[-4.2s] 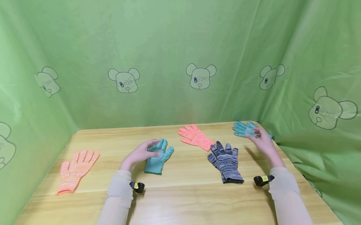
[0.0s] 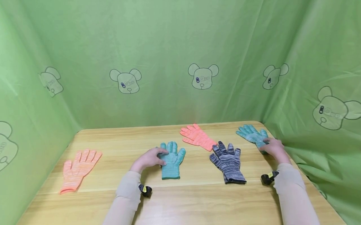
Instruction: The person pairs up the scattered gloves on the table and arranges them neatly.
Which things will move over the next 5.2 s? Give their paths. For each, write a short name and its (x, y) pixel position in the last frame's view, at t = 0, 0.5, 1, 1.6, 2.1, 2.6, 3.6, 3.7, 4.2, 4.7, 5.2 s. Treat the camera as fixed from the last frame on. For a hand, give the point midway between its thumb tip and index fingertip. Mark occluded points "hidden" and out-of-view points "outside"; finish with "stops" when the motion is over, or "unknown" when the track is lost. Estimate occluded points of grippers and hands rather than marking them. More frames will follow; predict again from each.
teal knit glove: (171, 161) (172, 162) (176, 164) (181, 166) (184, 167) (186, 168) (189, 168) stops
teal knit glove: (255, 137) (253, 138) (254, 138) (254, 138) (253, 136) (253, 133) (246, 127) (245, 126) (241, 125) (233, 125) (227, 125)
left hand: (177, 157) (177, 158) (180, 160) (186, 164) (188, 165) (191, 165) (193, 166) stops
right hand: (270, 143) (268, 145) (268, 145) (268, 145) (267, 143) (267, 140) (262, 135) (261, 134) (257, 133) (251, 133) (246, 134)

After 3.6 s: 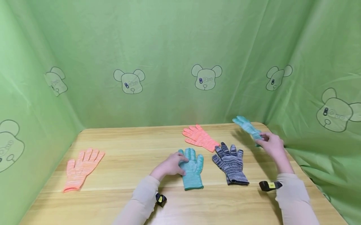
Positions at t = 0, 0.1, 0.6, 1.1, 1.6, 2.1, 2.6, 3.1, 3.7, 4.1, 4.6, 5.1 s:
teal knit glove: (191, 169) (191, 169) (191, 168) (193, 169) (193, 171) (195, 171) (196, 172) (194, 177) stops
teal knit glove: (249, 128) (248, 128) (244, 126) (236, 126) (230, 126) (226, 127) (222, 128) (217, 129) (210, 132) (202, 136) (197, 141) (193, 146)
left hand: (196, 166) (196, 167) (196, 166) (196, 166) (198, 165) (199, 166) (200, 165) (201, 160) (203, 149) (200, 144) (200, 146) (198, 146)
right hand: (265, 136) (264, 136) (260, 134) (254, 135) (249, 136) (246, 136) (241, 137) (237, 139) (230, 142) (223, 146) (217, 150) (213, 154)

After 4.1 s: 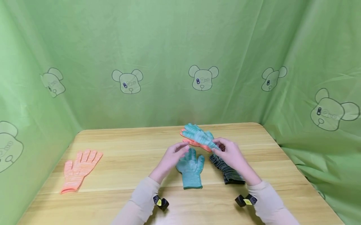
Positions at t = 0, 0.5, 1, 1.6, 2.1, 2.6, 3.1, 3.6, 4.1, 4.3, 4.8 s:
teal knit glove: (200, 136) (194, 141) (191, 146) (189, 147) (189, 148) (191, 151) (191, 152) (190, 156) (189, 158) (189, 158) (189, 161)
left hand: (197, 144) (198, 146) (195, 146) (193, 145) (193, 143) (193, 143) (193, 144) (190, 146) (189, 149) (189, 151) (190, 154)
right hand: (220, 145) (215, 149) (211, 153) (208, 155) (207, 155) (209, 152) (209, 154) (209, 155) (209, 157) stops

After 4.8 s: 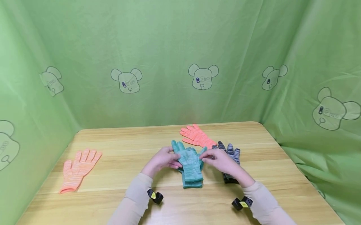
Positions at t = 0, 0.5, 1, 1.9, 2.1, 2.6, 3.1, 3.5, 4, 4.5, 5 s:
left hand: (190, 154) (189, 152) (188, 154) (187, 158) (188, 159) (187, 158) (186, 160) (185, 159) (186, 160) (186, 164) (184, 160)
right hand: (209, 158) (210, 158) (209, 162) (209, 166) stops

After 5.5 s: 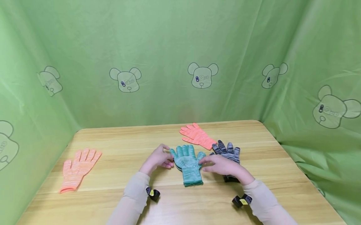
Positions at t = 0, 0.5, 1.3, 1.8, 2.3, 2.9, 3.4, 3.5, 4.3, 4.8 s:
left hand: (181, 152) (187, 158) (189, 162) (186, 157) (183, 151) (185, 146) (187, 149) stops
right hand: (209, 165) (208, 166) (209, 170) (209, 168) (212, 157) (206, 153) (202, 159) stops

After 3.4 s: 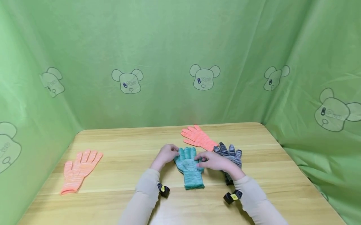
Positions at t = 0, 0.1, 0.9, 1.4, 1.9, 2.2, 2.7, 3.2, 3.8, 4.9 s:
left hand: (188, 151) (189, 151) (190, 152) (188, 153) (184, 151) (186, 151) (184, 155) (185, 157) (183, 155) (186, 164)
right hand: (204, 161) (204, 161) (203, 162) (204, 163) (208, 159) (209, 158) (209, 161) (210, 162) (210, 162) (208, 168)

